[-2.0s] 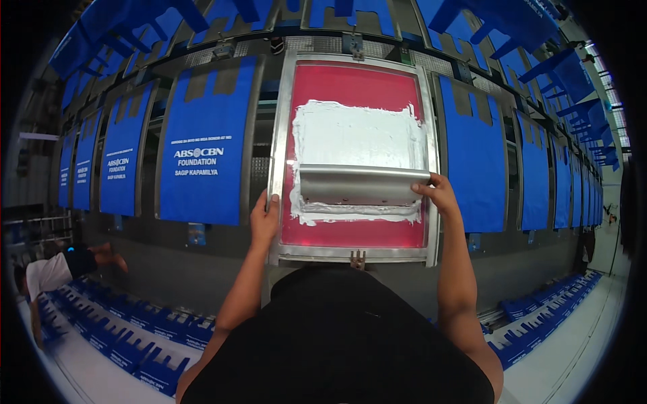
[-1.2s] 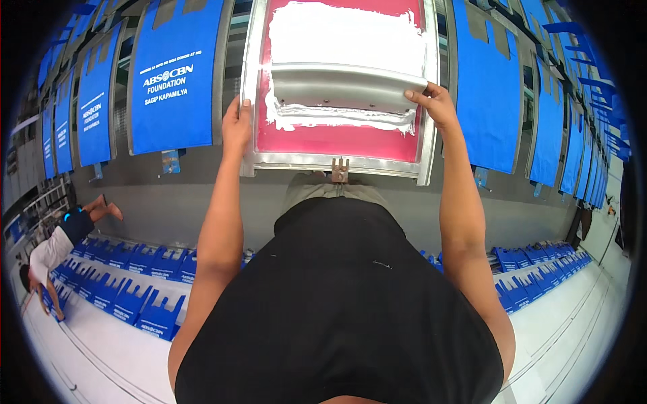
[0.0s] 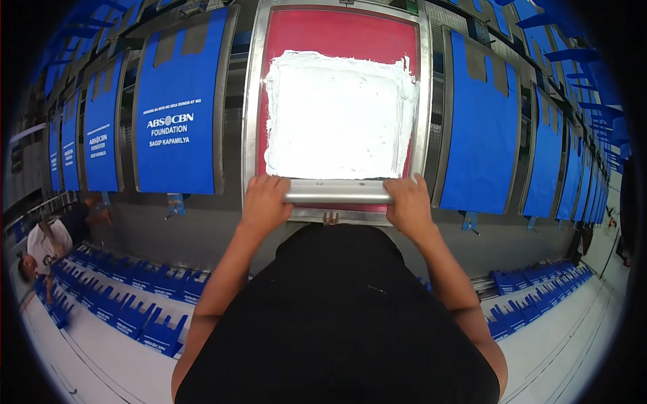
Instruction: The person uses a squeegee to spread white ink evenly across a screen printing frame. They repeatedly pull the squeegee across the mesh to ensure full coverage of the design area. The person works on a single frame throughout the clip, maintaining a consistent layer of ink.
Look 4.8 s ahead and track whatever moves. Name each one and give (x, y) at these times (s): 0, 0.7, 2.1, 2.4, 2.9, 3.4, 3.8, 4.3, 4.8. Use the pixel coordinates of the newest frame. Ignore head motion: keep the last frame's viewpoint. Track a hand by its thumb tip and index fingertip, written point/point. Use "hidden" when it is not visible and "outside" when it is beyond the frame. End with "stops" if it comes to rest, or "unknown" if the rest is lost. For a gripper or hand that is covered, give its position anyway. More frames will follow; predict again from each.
metal screen printing frame with red mesh: (340, 104) (340, 104) (340, 104) (340, 104) (340, 104) (337, 111) (338, 109) (335, 115) (370, 114)
silver metal squeegee: (338, 191) (340, 77) (336, 176) (339, 104) (336, 56) (341, 63) (339, 197) (341, 144) (386, 154)
left hand: (286, 201)/(286, 187) (295, 94)/(289, 82) (282, 176)/(289, 160) (293, 110)/(292, 99) (311, 204)/(299, 202) (339, 233)/(335, 245) (336, 227)/(330, 239) (275, 182)/(267, 184) (280, 172)/(272, 159)
right hand: (396, 200)/(388, 186) (396, 97)/(389, 87) (399, 184)/(386, 167) (396, 122)/(386, 109) (405, 66)/(390, 54) (381, 74)/(365, 57) (371, 206)/(359, 188) (400, 160)/(401, 148) (445, 169)/(445, 157)

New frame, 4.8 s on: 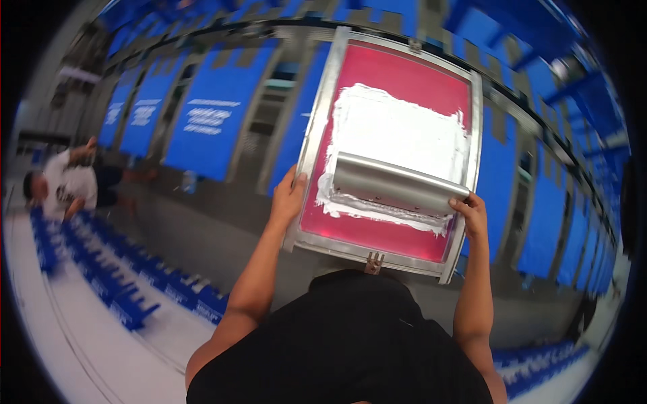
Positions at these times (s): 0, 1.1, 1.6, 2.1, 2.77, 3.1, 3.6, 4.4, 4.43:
silver metal squeegee: (400, 184) (395, 180) (394, 190) (401, 149) (386, 223) (397, 153) (389, 204) (404, 132) (402, 139)
left hand: (304, 176)/(300, 166) (307, 168)/(305, 163) (315, 173)/(302, 160) (354, 142)/(358, 129) (336, 224)/(343, 212) (354, 147)/(356, 140) (342, 195)/(349, 185) (362, 132)/(360, 122) (361, 135)/(359, 124)
right hand: (452, 202)/(453, 193) (446, 196)/(448, 187) (442, 207)/(445, 196) (450, 171)/(446, 157) (433, 244)/(427, 229) (442, 172)/(436, 158) (436, 219)/(429, 202) (448, 158)/(440, 144) (449, 161)/(441, 147)

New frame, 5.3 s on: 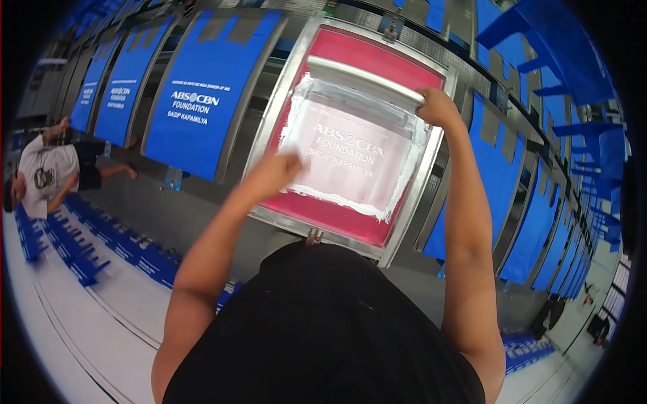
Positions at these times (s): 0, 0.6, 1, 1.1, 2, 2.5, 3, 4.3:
silver metal squeegee: (364, 86) (356, 118) (336, 204) (348, 190) (365, 121) (364, 120) (331, 211) (330, 208)
left hand: (306, 175)/(293, 167) (319, 250)/(313, 261) (319, 242)/(310, 252) (318, 240)/(309, 250) (316, 251)/(305, 246) (313, 115)/(324, 98) (280, 210)/(289, 195) (282, 190)/(291, 179)
right hand: (423, 113)/(414, 97) (390, 147)/(379, 126) (365, 219)/(357, 206) (379, 205)/(371, 191) (394, 140)/(387, 121) (407, 148)/(405, 136) (379, 238)/(374, 222) (382, 228)/(376, 210)

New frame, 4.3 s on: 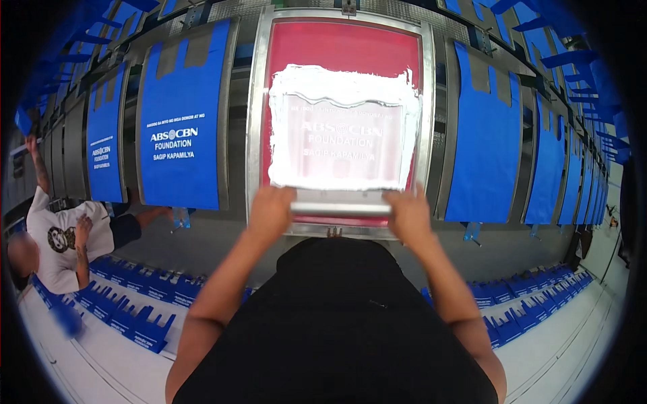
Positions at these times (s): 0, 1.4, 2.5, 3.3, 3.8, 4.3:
metal screen printing frame with red mesh: (342, 121) (341, 125) (347, 129) (487, 154) stops
silver metal squeegee: (341, 204) (338, 104) (339, 154) (487, 177) stops
left hand: (288, 200)/(294, 187) (342, 246)/(340, 258) (242, 171)/(234, 163) (427, 184)/(413, 174) (428, 176)/(411, 167) (424, 178)/(411, 169)
right hand: (398, 208)/(387, 192) (382, 124)/(367, 105) (393, 162)/(397, 154) (519, 189)/(516, 178) stops

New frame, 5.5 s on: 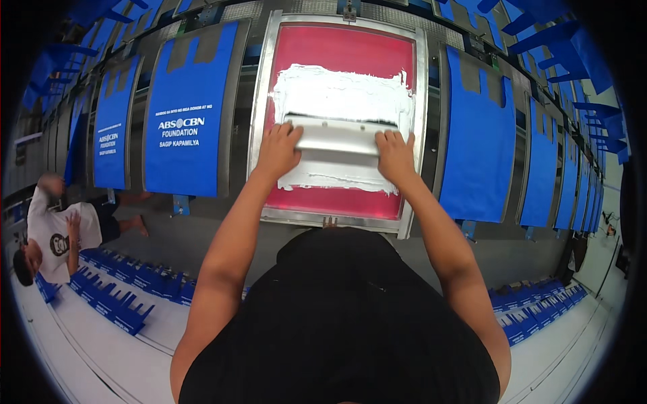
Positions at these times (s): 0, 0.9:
silver metal squeegee: (339, 139) (345, 96)
left hand: (294, 149)/(299, 132) (304, 109)/(298, 98)
right hand: (388, 152)/(381, 139) (393, 115)/(386, 104)

